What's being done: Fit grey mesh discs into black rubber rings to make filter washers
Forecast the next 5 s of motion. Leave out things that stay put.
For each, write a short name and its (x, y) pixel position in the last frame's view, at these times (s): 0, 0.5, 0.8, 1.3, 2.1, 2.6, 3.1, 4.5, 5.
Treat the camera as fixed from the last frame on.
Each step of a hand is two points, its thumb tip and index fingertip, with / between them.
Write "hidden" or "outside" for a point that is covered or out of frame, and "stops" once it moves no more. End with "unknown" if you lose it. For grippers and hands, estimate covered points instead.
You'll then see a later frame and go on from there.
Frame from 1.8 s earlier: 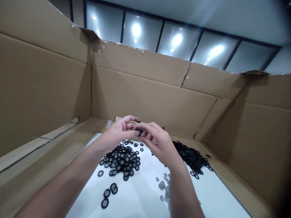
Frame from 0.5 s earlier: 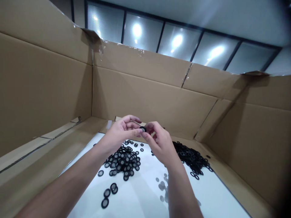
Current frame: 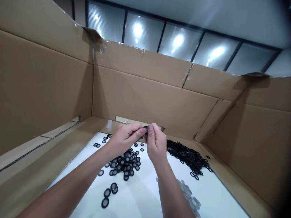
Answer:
black rubber ring with mesh: (145, 129) (146, 129) (147, 128) (145, 131) (149, 131) (143, 132) (143, 134) (142, 138) (143, 136)
left hand: (146, 129)/(142, 140) (146, 131)/(142, 141) (146, 129)/(143, 139) (142, 128)/(138, 140) (149, 131)/(146, 130) (145, 131)/(141, 124) (145, 134)/(141, 127) (145, 137)/(142, 129) (148, 137)/(143, 129)
right hand: (150, 127)/(149, 138) (150, 127)/(149, 138) (153, 127)/(150, 138) (149, 129)/(147, 141) (154, 127)/(152, 140) (147, 136)/(140, 126) (145, 140)/(143, 129) (142, 141)/(138, 133) (142, 141)/(141, 132)

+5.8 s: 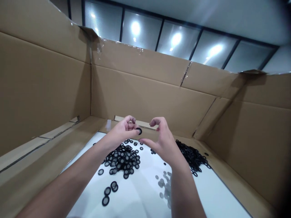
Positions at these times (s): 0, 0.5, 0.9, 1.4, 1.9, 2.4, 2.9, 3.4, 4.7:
black rubber ring: hidden hidden hidden (169, 150) (164, 163) (161, 162) (157, 153) (142, 128) (142, 135)
grey mesh disc: hidden hidden hidden hidden hidden outside (161, 153) hidden (142, 135)
left hand: (141, 131)/(136, 124) (132, 127)/(132, 127) (133, 126)/(131, 126) (154, 150)/(154, 148) (163, 164)/(161, 168) (159, 162)/(159, 165) (159, 153)/(157, 155) (145, 129)/(145, 131) (144, 134)/(144, 138)
right hand: (141, 138)/(150, 125) (178, 124)/(181, 119) (181, 153)/(180, 150) (169, 153)/(170, 149) (162, 195)/(162, 182) outside (163, 156)/(163, 159) (145, 129)/(144, 127) (146, 130)/(146, 142)

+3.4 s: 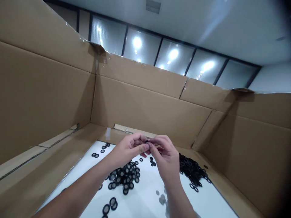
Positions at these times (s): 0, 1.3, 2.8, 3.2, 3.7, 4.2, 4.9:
black rubber ring: (147, 142) (147, 150) (149, 150) (148, 151) (140, 162) (145, 151) (146, 154)
grey mesh disc: hidden (148, 150) (149, 150) (148, 151) (140, 162) (145, 151) (146, 154)
left hand: (151, 144)/(150, 146) (150, 149)/(150, 153) (154, 152)/(148, 154) (151, 155)/(144, 156) (143, 164)/(136, 164) (150, 156)/(148, 156) (148, 156)/(143, 157)
right hand: (150, 144)/(149, 142) (151, 145)/(151, 157) (154, 145)/(150, 157) (153, 145)/(153, 159) (140, 150)/(144, 162) (148, 143)/(151, 158) (150, 146)/(150, 159)

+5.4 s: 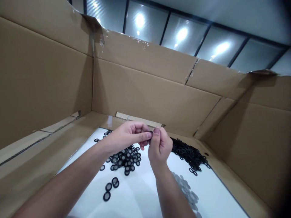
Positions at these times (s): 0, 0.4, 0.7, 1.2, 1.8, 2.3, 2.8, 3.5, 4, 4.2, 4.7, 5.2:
black rubber ring: (151, 134) (147, 137) (138, 141) (145, 135) (149, 132) (145, 139) (147, 134) (137, 137) (143, 133) (143, 133) (142, 138) (144, 137)
grey mesh disc: (151, 134) (147, 137) (138, 141) (145, 135) (149, 132) (145, 139) (147, 134) (137, 137) (143, 133) (143, 133) (142, 138) (144, 137)
left hand: (153, 134)/(151, 138) (149, 137)/(143, 139) (142, 142)/(133, 143) (148, 137)/(145, 140) (153, 133)/(149, 138) (147, 140)/(140, 141) (150, 135)/(148, 138) (138, 139)/(133, 140) (146, 134)/(140, 139) (147, 134)/(138, 138) (145, 140)/(133, 140) (146, 138)/(137, 139)
right hand: (155, 130)/(153, 142) (151, 130)/(151, 142) (141, 135)/(146, 146) (148, 130)/(151, 143) (153, 127)/(153, 141) (149, 132)/(149, 145) (152, 129)/(150, 142) (140, 133)/(148, 144) (146, 132)/(149, 142) (147, 131)/(149, 143) (147, 134)/(146, 146) (148, 133)/(148, 144)

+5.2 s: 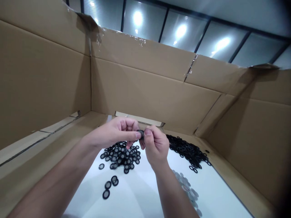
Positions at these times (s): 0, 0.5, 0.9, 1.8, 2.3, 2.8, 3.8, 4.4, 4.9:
black rubber ring: (140, 134) (132, 138) (142, 130) (138, 135) (138, 134) (137, 138) (138, 133) (141, 126) (144, 126)
grey mesh disc: (140, 134) (132, 138) (142, 130) (138, 135) (138, 134) (137, 138) (138, 133) (141, 126) (144, 126)
left hand: (142, 135)/(134, 137) (134, 140)/(124, 140) (144, 130)/(143, 133) (141, 135)/(136, 138) (141, 136)/(133, 139) (141, 139)/(130, 140) (141, 133)/(136, 136) (141, 127)/(139, 128) (142, 126)/(139, 133)
right hand: (144, 131)/(144, 142) (136, 134)/(140, 144) (145, 126)/(145, 137) (143, 128)/(143, 142) (140, 130)/(145, 143) (141, 132)/(146, 145) (142, 131)/(142, 138) (142, 129)/(144, 129) (144, 126)/(145, 128)

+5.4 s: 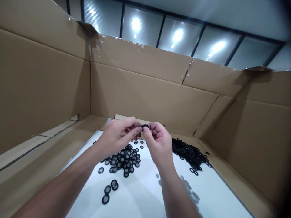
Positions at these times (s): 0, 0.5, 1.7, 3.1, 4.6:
black rubber ring: (145, 128) (141, 128) (139, 134) (138, 131) hidden
grey mesh disc: (145, 128) (141, 128) (139, 134) (138, 131) hidden
left hand: (142, 129)/(140, 134) (141, 128)/(141, 127) (142, 134)/(145, 126) (142, 132)/(144, 124) (137, 135)/(137, 138)
right hand: (144, 127)/(146, 132) (140, 134)/(138, 124) (136, 140)/(140, 129) (134, 136)/(139, 125) (195, 164)/(194, 166)

